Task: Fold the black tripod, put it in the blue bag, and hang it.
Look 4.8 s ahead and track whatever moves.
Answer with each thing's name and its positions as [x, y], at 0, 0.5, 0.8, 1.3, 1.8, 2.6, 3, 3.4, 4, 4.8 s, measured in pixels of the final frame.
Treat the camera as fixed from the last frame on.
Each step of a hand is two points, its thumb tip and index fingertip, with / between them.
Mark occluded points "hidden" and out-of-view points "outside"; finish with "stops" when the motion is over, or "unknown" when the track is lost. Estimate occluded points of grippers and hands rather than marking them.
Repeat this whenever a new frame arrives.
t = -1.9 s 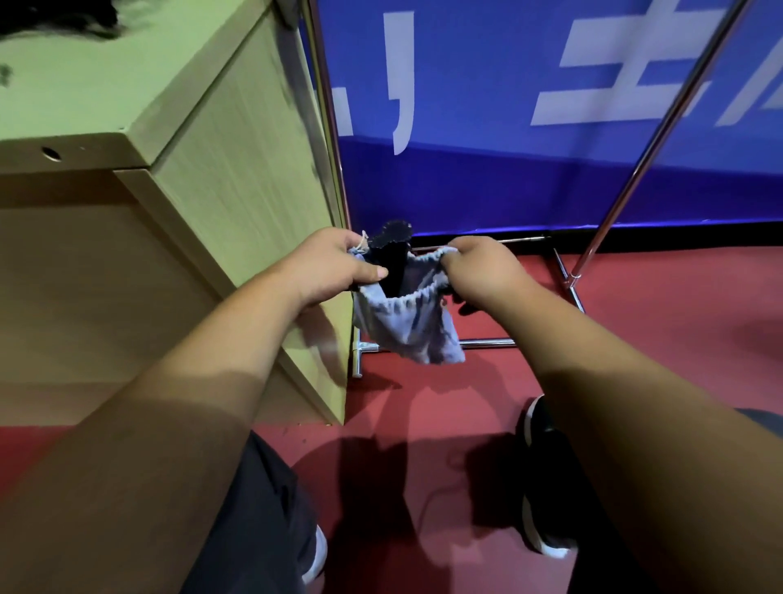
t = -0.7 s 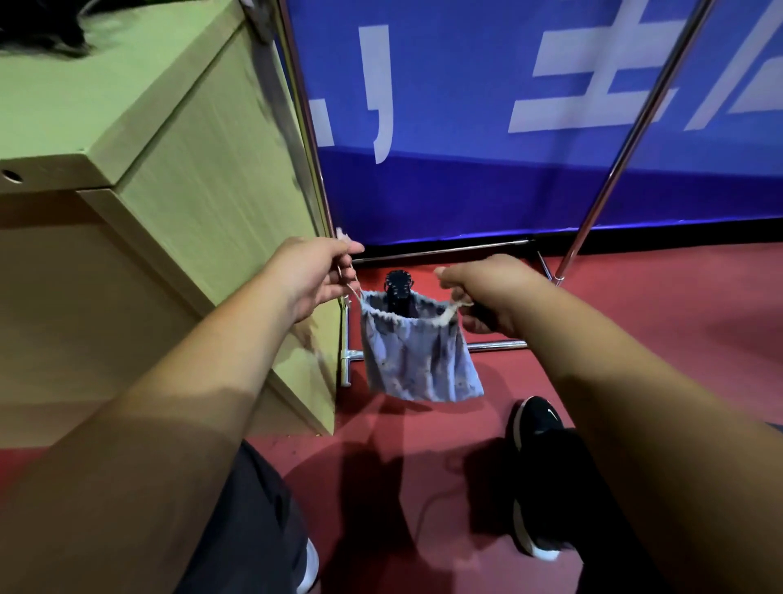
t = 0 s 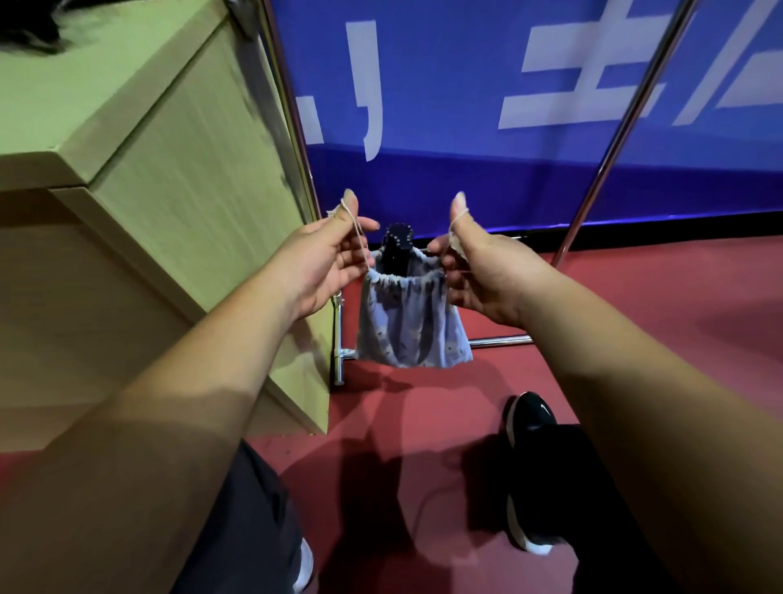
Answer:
blue drawstring bag: [411, 321] [421, 321] [425, 317] [402, 331] [433, 303] [431, 357] [405, 350] [419, 368] [385, 337] [397, 381]
folded black tripod (pump-like): [396, 246] [411, 247] [408, 243] [415, 270] [395, 231] [396, 298] [400, 298] [395, 287] [384, 295] [392, 313]
left hand: [354, 193]/[375, 227] [355, 192]/[382, 227] [354, 191]/[381, 226] [352, 185]/[380, 222] [271, 153]/[315, 201] [352, 185]/[349, 259] [367, 175]/[350, 263] [373, 201]/[328, 266] [367, 193]/[349, 247] [392, 257]/[388, 256]
right hand: [449, 196]/[427, 250] [477, 190]/[474, 227] [474, 196]/[455, 215] [479, 241]/[486, 243] [537, 152]/[508, 194] [443, 196]/[460, 248] [428, 184]/[456, 252] [417, 202]/[473, 247] [408, 205]/[427, 245] [373, 239]/[367, 248]

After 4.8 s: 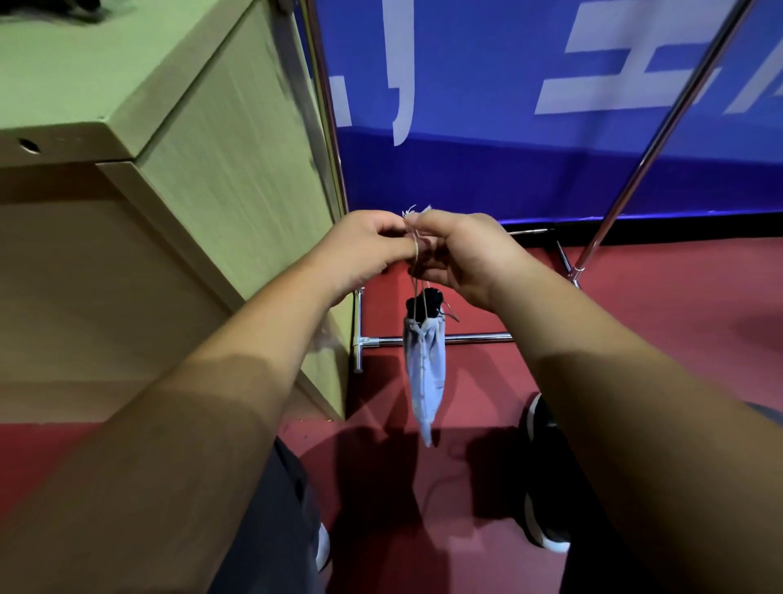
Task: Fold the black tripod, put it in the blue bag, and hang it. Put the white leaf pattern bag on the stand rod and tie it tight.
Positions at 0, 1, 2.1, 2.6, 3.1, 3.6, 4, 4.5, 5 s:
blue drawstring bag: [426, 374] [439, 395] [404, 156] [363, 6] [390, 56] [366, 56] stops
folded black tripod (pump-like): [425, 304] [429, 329] outside outside outside stops
left hand: [429, 246]/[424, 244] [407, 241]/[416, 249] outside outside outside outside outside outside outside
right hand: [410, 227]/[403, 236] [440, 250]/[449, 256] outside outside outside outside outside outside outside

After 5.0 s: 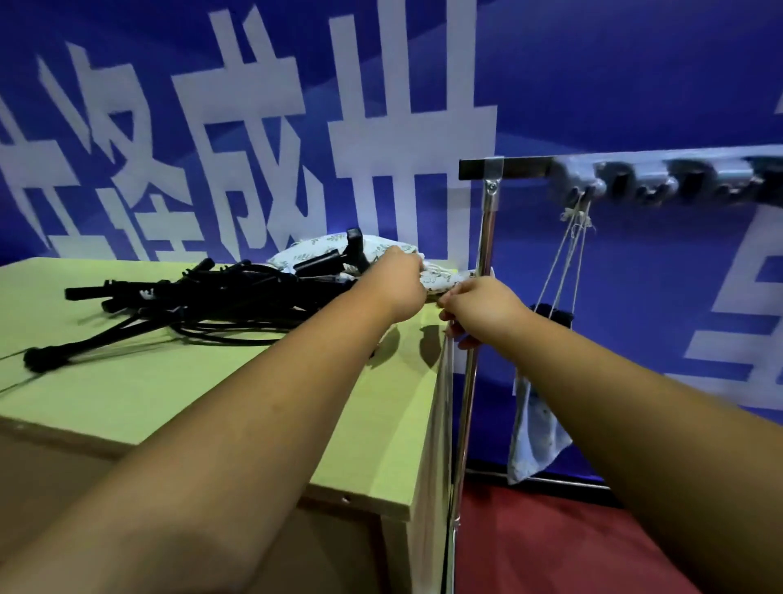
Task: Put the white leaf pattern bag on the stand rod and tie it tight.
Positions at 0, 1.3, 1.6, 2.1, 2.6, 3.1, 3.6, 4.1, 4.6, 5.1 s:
white leaf pattern bag: [431, 277] [473, 252] [511, 416] outside outside outside outside outside outside outside
small metal needle: [303, 398] [303, 398] [303, 398] [303, 398] [303, 398] [303, 398] [303, 398] [303, 398] [303, 396] [330, 368]
left hand: [409, 281]/[418, 272] [457, 120]/[459, 81] [490, 119]/[508, 142] [541, 190]/[523, 262] [604, 449]/[546, 443] [318, 509]/[314, 516] [252, 476]/[220, 497] [279, 445]/[240, 470] [277, 440]/[235, 472] [293, 455]/[248, 492]
right hand: [449, 303]/[442, 309] [498, 138]/[491, 166] [547, 154]/[523, 210] [625, 343]/[617, 359] [611, 374]/[617, 387] [455, 528]/[430, 497] [291, 444]/[307, 459] [305, 405]/[336, 424] [339, 399]/[337, 423] [335, 391]/[343, 427]

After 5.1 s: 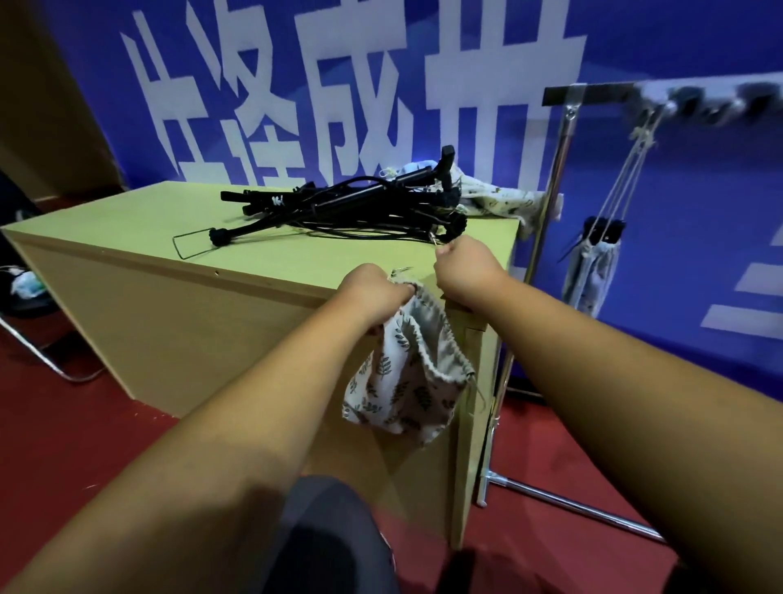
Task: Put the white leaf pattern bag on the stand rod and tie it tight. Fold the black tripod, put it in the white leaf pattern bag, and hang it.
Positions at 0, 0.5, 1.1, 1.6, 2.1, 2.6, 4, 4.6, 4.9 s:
white leaf pattern bag: [406, 370] [483, 419] [617, 517] [587, 545] [604, 529] stops
black tripod (pump-like) with hose: [349, 201] [349, 201] [349, 201] [349, 201] [349, 201] [349, 201] [349, 191] [339, 147] [379, 72]
left hand: [411, 287]/[387, 299] [486, 301]/[461, 295] [543, 409]/[544, 425] [539, 471]/[535, 464] [547, 468]/[542, 479] [566, 373]/[562, 387] [367, 212]/[371, 203] [328, 143]/[341, 151] [384, 67]/[391, 81]
right hand: [440, 251]/[443, 276] [509, 350]/[519, 363] [602, 441]/[583, 426] [586, 481]/[567, 460] [594, 476]/[573, 468] [594, 355]/[568, 355] [383, 200]/[374, 155] [391, 162]/[386, 141] [461, 128]/[459, 122]

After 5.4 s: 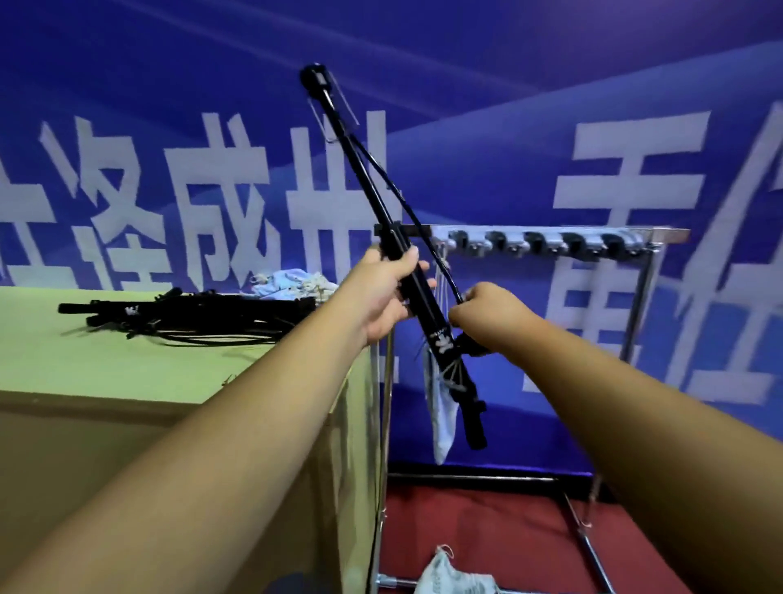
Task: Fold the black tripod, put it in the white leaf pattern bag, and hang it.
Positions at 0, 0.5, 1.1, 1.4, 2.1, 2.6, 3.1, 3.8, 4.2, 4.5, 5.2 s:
black tripod (pump-like) with hose: [404, 269] [461, 389] [461, 467] [448, 462] [434, 496] [451, 512] [464, 504] [466, 513] [467, 492] [460, 482] [442, 441]
left hand: [417, 255]/[411, 253] [473, 417]/[479, 395] [465, 513]/[455, 486] [452, 500]/[445, 482] [415, 415]/[406, 399] [402, 405]/[399, 396] [437, 417]/[439, 402] [472, 457]/[480, 435] [467, 459]/[432, 434] [468, 519]/[468, 486] [459, 472]/[449, 452]
right hand: [462, 319]/[464, 320] [479, 362]/[472, 356] [441, 479]/[456, 478] [435, 475]/[453, 474] [427, 530]/[445, 513] [455, 546]/[456, 526] [454, 521]/[460, 507] [454, 487]/[456, 477] [459, 462]/[463, 450] [461, 450]/[464, 443] [457, 465]/[461, 467]

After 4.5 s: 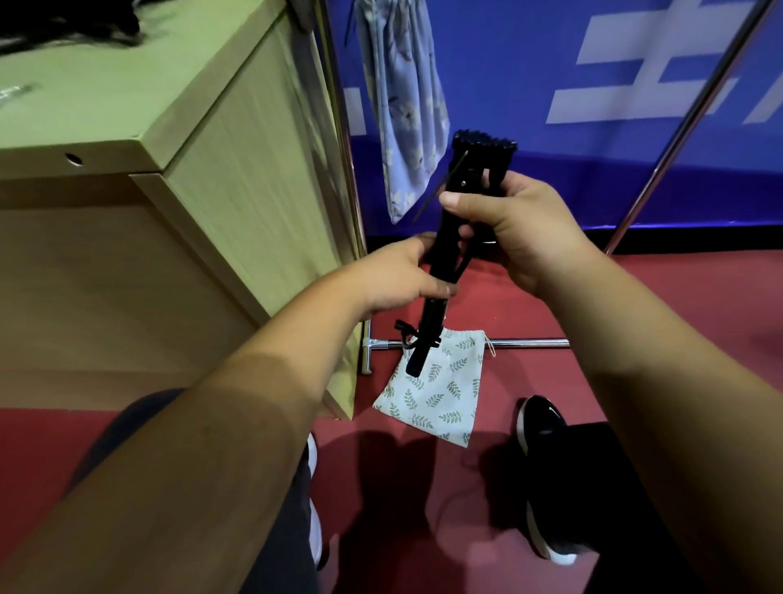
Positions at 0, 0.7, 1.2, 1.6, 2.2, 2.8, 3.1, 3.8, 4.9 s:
black tripod (pump-like) with hose: [448, 251] [424, 201] [392, 167] [382, 176] [383, 165] [384, 148] [380, 154] [367, 168] [422, 226]
left hand: [455, 297]/[458, 255] [444, 238]/[430, 212] [417, 182]/[413, 168] [382, 162]/[389, 169] [436, 192]/[420, 188] [436, 187]/[423, 181] [436, 187]/[420, 177] [421, 198]/[405, 200] [428, 209]/[414, 193]
right hand: [445, 203]/[452, 191] [440, 227]/[446, 231] [449, 253]/[462, 275] [444, 255]/[445, 256] [470, 225]/[446, 214] [464, 233]/[471, 226] [463, 232]/[478, 228] [439, 249]/[443, 248] [424, 289]/[436, 280]

